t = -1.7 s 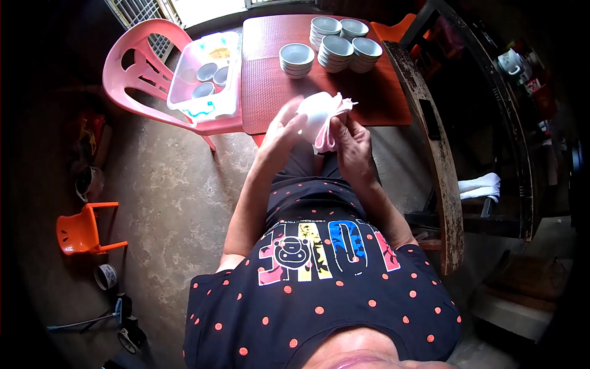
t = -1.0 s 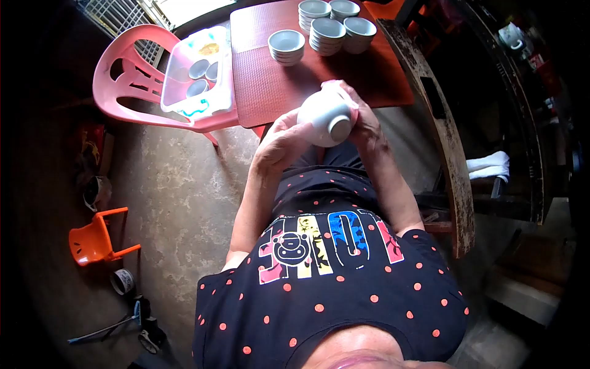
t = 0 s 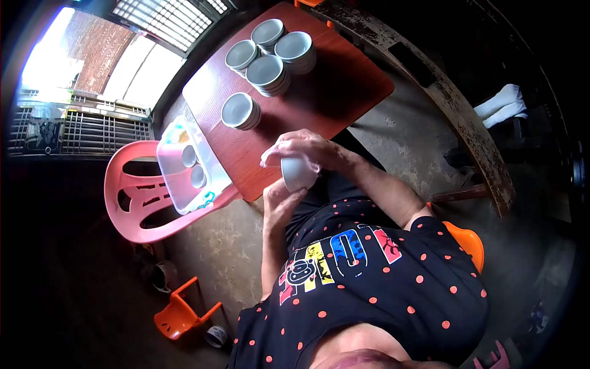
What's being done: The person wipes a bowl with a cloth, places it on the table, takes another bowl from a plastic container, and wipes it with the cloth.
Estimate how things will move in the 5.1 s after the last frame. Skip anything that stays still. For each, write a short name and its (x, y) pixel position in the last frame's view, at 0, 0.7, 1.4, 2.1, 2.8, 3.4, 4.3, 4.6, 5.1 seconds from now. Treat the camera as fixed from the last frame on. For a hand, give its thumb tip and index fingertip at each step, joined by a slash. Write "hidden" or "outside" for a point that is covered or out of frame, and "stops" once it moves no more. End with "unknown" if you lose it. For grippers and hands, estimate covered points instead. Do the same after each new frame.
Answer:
pink cloth: (277, 153) (281, 156) (301, 161) (285, 149) (249, 120) (267, 133) (327, 176) (323, 179) (257, 222)
white ceramic bowl: (299, 172) (296, 155) (229, 107) (239, 109) (227, 93) (223, 90) (215, 99) stops
stack of white bowls: (241, 112) (241, 112) (241, 112) (244, 117) (233, 101) (233, 94) (222, 102) stops
white ceramic bowl: (199, 163) (199, 163) (199, 163) (199, 163) (199, 163) (199, 163) (199, 163) (198, 160) (263, 226)
left hand: (303, 191)/(302, 179) (307, 177)/(306, 162) (244, 122)/(245, 110) (240, 113)/(221, 103) (223, 98)/(227, 94) (213, 89)/(219, 88) (210, 162)/(212, 160) (200, 161)/(201, 159) (282, 215)/(275, 204)
right hand: (287, 165)/(275, 159) (312, 138)/(291, 142) (314, 149)/(301, 154) (294, 134)/(283, 139) (255, 106)/(250, 109) (270, 132)/(263, 134) (336, 161)/(320, 161) (331, 163)/(313, 162) (267, 221)/(257, 207)

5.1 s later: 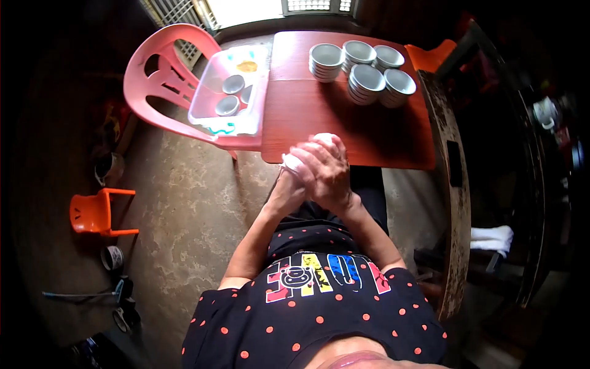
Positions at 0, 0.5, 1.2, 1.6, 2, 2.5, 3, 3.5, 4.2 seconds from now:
pink cloth: (297, 162) (364, 162) (354, 154) (369, 160) (367, 149) (362, 137) (340, 158) (339, 152) (369, 151)
white ceramic bowl: (306, 168) (350, 163) (340, 154) (349, 160) (352, 162) (346, 160) (341, 165) (342, 161) (350, 158)
left hand: (313, 177)/(315, 162) (343, 171)/(345, 160) (334, 159)/(342, 149) (340, 170)/(342, 163) (350, 177)/(350, 168) (335, 152)/(345, 151) (334, 158)/(350, 155) (353, 175)/(355, 160) (350, 171)/(353, 165)
right hand: (307, 167)/(308, 150) (348, 152)/(343, 146) (348, 151)/(347, 135) (369, 142)/(356, 137) (372, 137)/(356, 135) (371, 132)/(352, 129) (346, 158)/(336, 152) (346, 149)/(343, 145) (366, 133)/(351, 138)

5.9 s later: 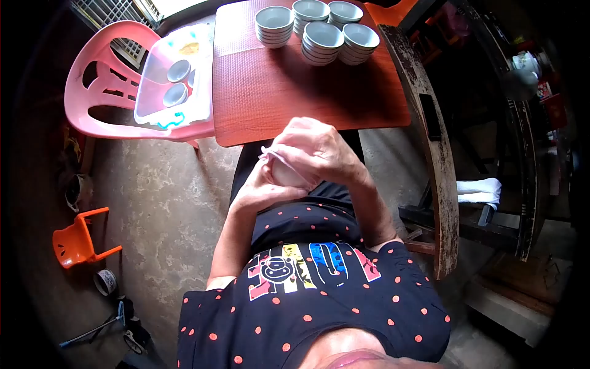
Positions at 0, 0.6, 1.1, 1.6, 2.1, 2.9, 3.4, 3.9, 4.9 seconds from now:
pink cloth: (277, 157) (292, 150) (292, 148) (304, 140) (311, 123) (280, 148) (269, 158) (271, 168) (282, 154)
white ceramic bowl: (289, 173) (290, 166) (278, 159) (284, 149) (304, 148) (281, 162) (286, 170) (288, 178) (287, 168)
left hand: (303, 192)/(305, 171) (282, 189)/(297, 146) (257, 179)/(288, 139) (284, 180)/(293, 143) (309, 178)/(310, 169) (276, 167)/(291, 142) (305, 189)/(306, 162) (291, 194)/(299, 153) (284, 180)/(295, 145)
right hand: (290, 150)/(280, 143) (292, 159)/(287, 144) (294, 173)/(288, 154) (300, 158)/(296, 127) (313, 123)/(291, 128) (293, 151)/(283, 136) (285, 156)/(273, 147) (285, 166)/(275, 159) (285, 152)/(271, 141)

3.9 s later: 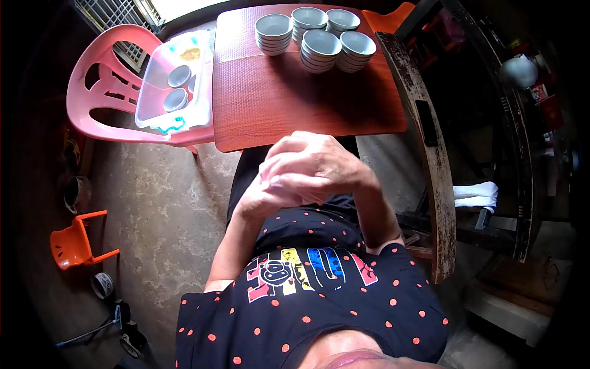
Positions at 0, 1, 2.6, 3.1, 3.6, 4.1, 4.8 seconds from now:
pink cloth: (271, 177) (282, 164) (280, 155) (322, 159) (301, 142) (303, 144) (279, 155)
white ceramic bowl: (288, 186) (287, 177) (284, 168) (296, 169) (279, 158) (282, 152) (278, 166)
left hand: (290, 202)/(298, 162) (284, 189)/(295, 154) (299, 189)/(299, 181) (303, 196)/(302, 187) (274, 173)/(288, 150) (272, 165)/(283, 139) (257, 162)/(277, 137)
right hand: (285, 176)/(275, 168) (285, 162)/(271, 151) (284, 155)/(266, 147) (309, 140)/(294, 146) (307, 144)/(289, 125) (302, 153)/(288, 129) (288, 154)/(278, 139)

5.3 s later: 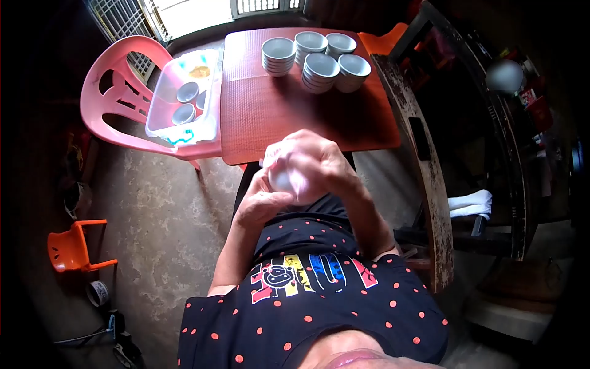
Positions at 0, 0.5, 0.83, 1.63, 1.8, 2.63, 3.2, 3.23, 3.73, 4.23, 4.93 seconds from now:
pink cloth: (289, 170) (307, 152) (289, 173) (310, 165) (298, 181) (292, 181) (300, 161) (302, 159) (289, 138) (297, 163) (305, 141)
white ceramic bowl: (286, 178) (282, 158) (290, 185) (295, 171) (294, 185) (287, 185) (298, 179) (299, 177) (286, 169) (280, 161) (298, 164)
left hand: (289, 196)/(297, 160) (281, 182)/(288, 154) (272, 187)/(282, 155) (298, 199)/(299, 178) (286, 195)/(295, 171) (259, 184)/(276, 158) (286, 186)/(297, 165) (287, 185)/(296, 163) (260, 175)/(280, 153) (257, 161)/(273, 148) (301, 188)/(302, 173)
right hand: (298, 163)/(286, 156) (295, 163)/(301, 141) (293, 172)/(279, 154) (304, 158)/(289, 149) (293, 168)/(281, 158) (289, 185)/(288, 164) (303, 153)/(290, 146) (305, 153)/(291, 146) (288, 162)/(295, 139) (297, 172)/(293, 156) (314, 148)/(298, 142)

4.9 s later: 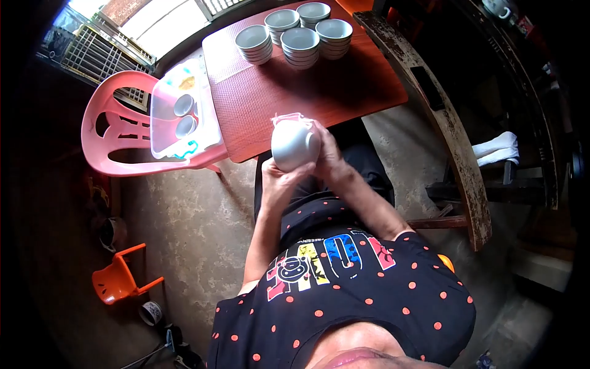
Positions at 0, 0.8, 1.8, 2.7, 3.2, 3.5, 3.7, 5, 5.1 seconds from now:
pink cloth: (295, 120) (286, 142) (266, 187) (269, 199) (272, 191) (267, 200) (274, 181) (251, 198) (254, 207)
white ceramic bowl: (295, 145) (274, 140) (259, 159) (264, 162) (263, 162) (260, 164) (263, 160) (256, 168) (252, 172)
left hand: (303, 169)/(302, 152) (252, 153)/(269, 136) (242, 145)/(266, 136) (238, 139)/(265, 135) (236, 140)/(258, 136) (234, 147)/(258, 138) (242, 147)/(259, 135) (226, 145)/(247, 141) (225, 151)/(246, 142)
right hand: (306, 124)/(290, 122) (278, 169)/(275, 151) (265, 196)/(256, 182) (271, 207)/(259, 175) (266, 204)/(261, 177) (269, 212)/(259, 181) (285, 174)/(269, 177) (267, 223)/(259, 191) (264, 214)/(255, 190)

